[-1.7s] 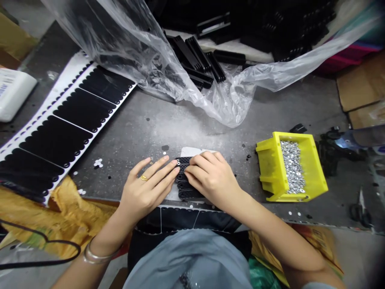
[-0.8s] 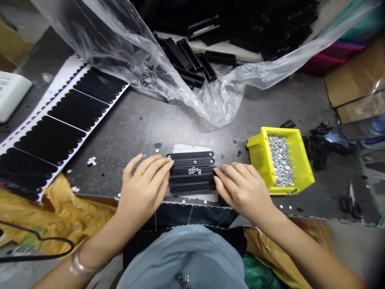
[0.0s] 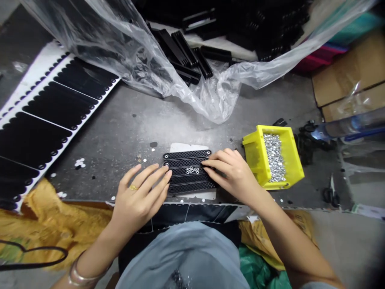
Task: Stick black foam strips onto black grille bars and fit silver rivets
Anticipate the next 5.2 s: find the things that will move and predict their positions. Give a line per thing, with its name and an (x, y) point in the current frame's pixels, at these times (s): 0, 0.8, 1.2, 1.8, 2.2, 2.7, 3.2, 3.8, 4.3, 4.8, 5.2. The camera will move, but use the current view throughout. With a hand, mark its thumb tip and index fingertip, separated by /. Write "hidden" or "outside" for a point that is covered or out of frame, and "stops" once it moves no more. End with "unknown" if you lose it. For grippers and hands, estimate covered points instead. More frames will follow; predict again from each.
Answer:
handful of silver rivets: (192, 170) (192, 170) (192, 170) (192, 170) (192, 170) (192, 170) (192, 170) (192, 170) (192, 170) (229, 165) hidden
left hand: (165, 185)/(174, 177) (177, 173)/(181, 172) (168, 186)/(173, 186) (175, 193)/(177, 184) (187, 176)/(191, 174) (164, 178)/(175, 161) (154, 195)/(162, 169) (151, 200)/(158, 178) (166, 201)/(169, 177) (276, 208)/(257, 166) (196, 224)/(209, 210)
right hand: (205, 165)/(202, 164) (215, 183)/(214, 177) (204, 174)/(205, 176) (218, 192)/(217, 188) (209, 180)/(210, 181) (183, 195)/(179, 191) (176, 208)/(174, 197) (175, 211)/(173, 197) (186, 206)/(177, 197) unknown

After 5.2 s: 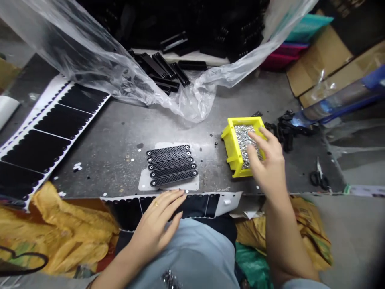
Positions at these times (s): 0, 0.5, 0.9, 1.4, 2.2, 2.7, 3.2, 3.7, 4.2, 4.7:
white backing sheet of black foam strips: (183, 206) (162, 216) (167, 214) (136, 206) (136, 206) (136, 206) (161, 203) stops
black foam strip: hidden hidden hidden (199, 194) (165, 186) (175, 183) (172, 182) stops
black foam strip: hidden hidden hidden hidden hidden hidden hidden (254, 216) (164, 172) (162, 177)
left hand: (177, 212)/(187, 198) (208, 195)/(209, 202) (213, 189)/(213, 197) (185, 194)/(188, 191) (150, 183)/(153, 188) (151, 183)/(150, 187) (206, 199)/(211, 200) (194, 193)/(201, 186) (139, 176)/(142, 177) (148, 177)/(152, 178)
right hand: (255, 149)/(252, 136) (219, 205)/(214, 195) (221, 204)/(219, 196) (209, 194)/(204, 177) (161, 189)/(155, 187) (189, 178)/(184, 177) (221, 205)/(212, 193) (256, 228)/(257, 211) (168, 178)/(152, 167) (161, 182)/(155, 179)

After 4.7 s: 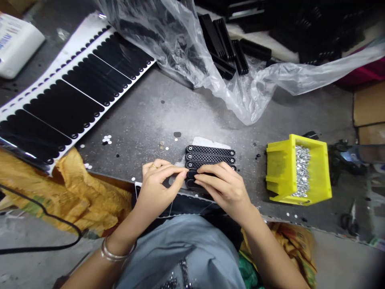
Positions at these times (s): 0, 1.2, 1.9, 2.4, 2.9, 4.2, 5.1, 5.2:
white backing sheet of black foam strips: (191, 206) (182, 204) (202, 209) stops
black foam strip: (195, 174) (213, 174) stops
black foam strip: hidden hidden (228, 186) (194, 166) (208, 166) hidden (213, 165) (213, 165)
black foam strip: hidden hidden hidden hidden hidden (223, 171) (210, 157) (210, 157)
left hand: (184, 172)/(187, 175) (239, 216)/(240, 220) (208, 185)/(212, 182) (184, 162)/(185, 167) (185, 161)/(183, 167) (195, 171)/(199, 164) (185, 154)/(183, 159) (185, 153)/(182, 159)
right hand: (199, 183)/(194, 178) (251, 224)/(248, 214) (245, 190)/(248, 174) (200, 173)/(192, 168) (230, 166)/(227, 166) (245, 184)/(246, 169) (229, 159)/(225, 157) (233, 159)/(228, 159)

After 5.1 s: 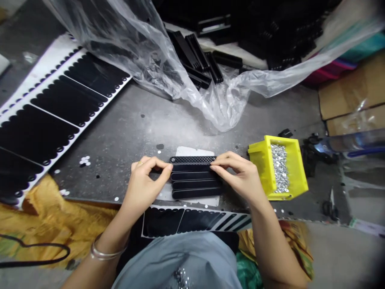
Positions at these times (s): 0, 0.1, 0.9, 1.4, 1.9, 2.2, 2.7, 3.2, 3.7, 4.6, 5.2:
white backing sheet of black foam strips: (196, 221) (196, 221) (196, 221) (196, 221) (209, 223) (207, 225) (195, 227) (192, 226) (186, 218) stops
black foam strip: (192, 168) (193, 168) (201, 169) stops
black foam strip: hidden hidden hidden hidden hidden hidden hidden hidden (188, 179) (191, 160) (197, 159)
left hand: (169, 167)/(168, 172) (169, 166)/(167, 172) (202, 194)/(202, 156) (222, 228)/(234, 204) (221, 223)/(228, 214) (213, 223)/(215, 226) (203, 224)/(205, 231) (200, 221)/(204, 225) (177, 186)/(178, 179) (169, 158)/(171, 162) (194, 178)/(189, 146)
right hand: (212, 167)/(208, 166) (215, 167)/(211, 167) (215, 163)/(209, 156) (237, 216)/(232, 212) (237, 221)/(233, 217) (233, 240)/(233, 234) (215, 239)/(214, 229) (214, 234)/(209, 230) (203, 183)/(200, 180) (211, 160)/(206, 158) (241, 159)/(233, 150)

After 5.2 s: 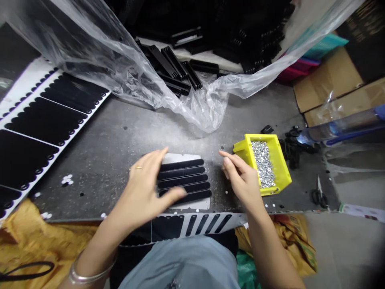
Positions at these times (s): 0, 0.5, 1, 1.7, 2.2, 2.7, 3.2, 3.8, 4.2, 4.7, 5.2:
white backing sheet of black foam strips: (183, 226) (183, 226) (183, 226) (167, 217) (171, 216) (184, 219) (184, 219) (184, 219) (186, 221) (184, 225) (184, 225)
black foam strip: hidden hidden hidden hidden (266, 252) (175, 200) (178, 198) (184, 196) stops
black foam strip: hidden hidden hidden hidden hidden hidden hidden hidden (218, 236) (173, 193) (175, 190)
left hand: (180, 183)/(172, 153) (198, 219)/(161, 161) (183, 207)/(155, 163) (226, 215)/(230, 219) (222, 207)/(225, 203) (153, 203)/(157, 202) (162, 199)/(160, 207) (190, 221)/(197, 219) (202, 219)/(215, 211) (152, 195)/(154, 196) (161, 190)/(159, 197)
right hand: (224, 159)/(217, 151) (176, 213)/(177, 158) (208, 184)/(216, 156) (241, 222)/(238, 213) (292, 246)/(298, 243) (178, 211)/(170, 207) (189, 206)/(183, 197) (226, 220)/(221, 210) (233, 235)/(235, 238) (177, 201)/(169, 197) (186, 198)/(180, 190)

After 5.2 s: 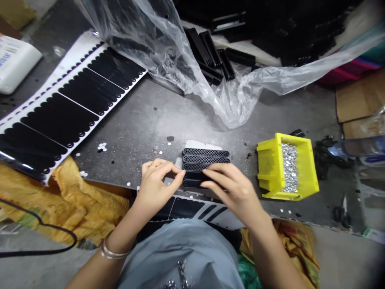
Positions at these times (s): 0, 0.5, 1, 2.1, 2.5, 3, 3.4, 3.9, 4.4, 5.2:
black foam strip: (195, 175) (203, 175) stops
black foam strip: hidden hidden hidden (191, 167) (202, 168) (206, 167) stops
black foam strip: hidden hidden hidden hidden hidden hidden (219, 236) (192, 160) (190, 159) (203, 159)
left hand: (181, 172)/(179, 178) (182, 172)/(179, 178) (186, 184)/(187, 184) (179, 165)/(182, 167) (183, 164)/(179, 171) (190, 186)/(196, 185) (202, 210)/(215, 207) (176, 160)/(179, 160) (180, 156)/(183, 159) (184, 157)/(181, 163)
right hand: (207, 183)/(202, 175) (227, 177)/(224, 177) (244, 193)/(239, 187) (194, 172)/(188, 169) (217, 172)/(212, 167) (231, 197)/(226, 188) (229, 237)/(228, 238) (197, 165)/(192, 163) (195, 164)/(191, 163) (225, 162)/(218, 156)

